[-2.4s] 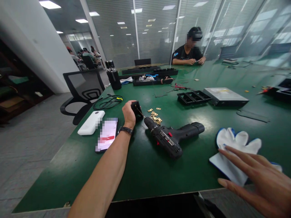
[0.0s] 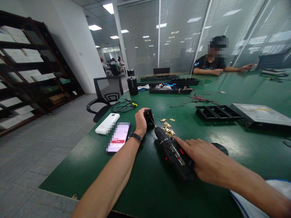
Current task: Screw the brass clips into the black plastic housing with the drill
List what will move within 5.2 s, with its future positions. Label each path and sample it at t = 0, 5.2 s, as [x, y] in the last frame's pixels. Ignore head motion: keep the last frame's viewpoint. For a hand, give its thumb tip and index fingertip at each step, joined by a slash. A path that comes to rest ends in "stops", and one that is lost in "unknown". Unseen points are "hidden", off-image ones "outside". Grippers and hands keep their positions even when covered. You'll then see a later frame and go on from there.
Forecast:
black cordless drill: [180, 159] [191, 141]
right hand: [195, 161]/[173, 140] [180, 148]/[173, 133]

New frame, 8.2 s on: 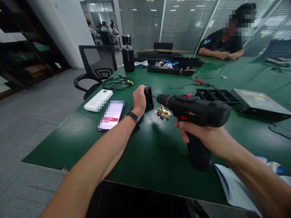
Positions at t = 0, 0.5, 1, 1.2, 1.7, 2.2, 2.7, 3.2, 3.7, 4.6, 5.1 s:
right hand: [177, 124]/[184, 135] [177, 124]/[185, 136] [177, 124]/[186, 137] [177, 125]/[181, 132] [178, 124]/[183, 134] [178, 125]/[182, 133] [178, 124]/[191, 138] [178, 124]/[192, 138] [179, 124]/[186, 135] [178, 124]/[183, 133] [178, 124]/[181, 130]

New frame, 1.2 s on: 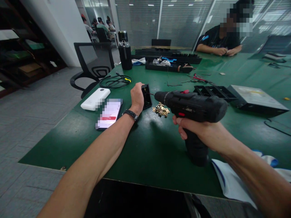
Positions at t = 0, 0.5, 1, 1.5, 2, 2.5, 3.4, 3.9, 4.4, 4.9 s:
right hand: [175, 122]/[178, 129] [175, 121]/[181, 131] [175, 122]/[180, 130] [176, 121]/[188, 134] [176, 121]/[190, 135] [176, 121]/[184, 131] [175, 121]/[181, 130] [176, 121]/[179, 127] stops

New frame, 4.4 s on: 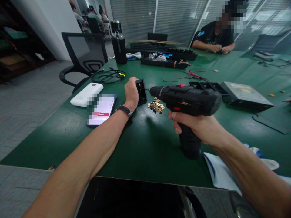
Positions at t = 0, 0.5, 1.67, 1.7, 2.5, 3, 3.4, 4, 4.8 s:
right hand: [170, 116]/[173, 124] [170, 116]/[172, 122] [170, 116]/[179, 128] [170, 116]/[180, 128] [170, 116]/[174, 124] [169, 117]/[174, 126] [169, 117]/[176, 126] [169, 116]/[171, 122] [170, 116]/[170, 120]

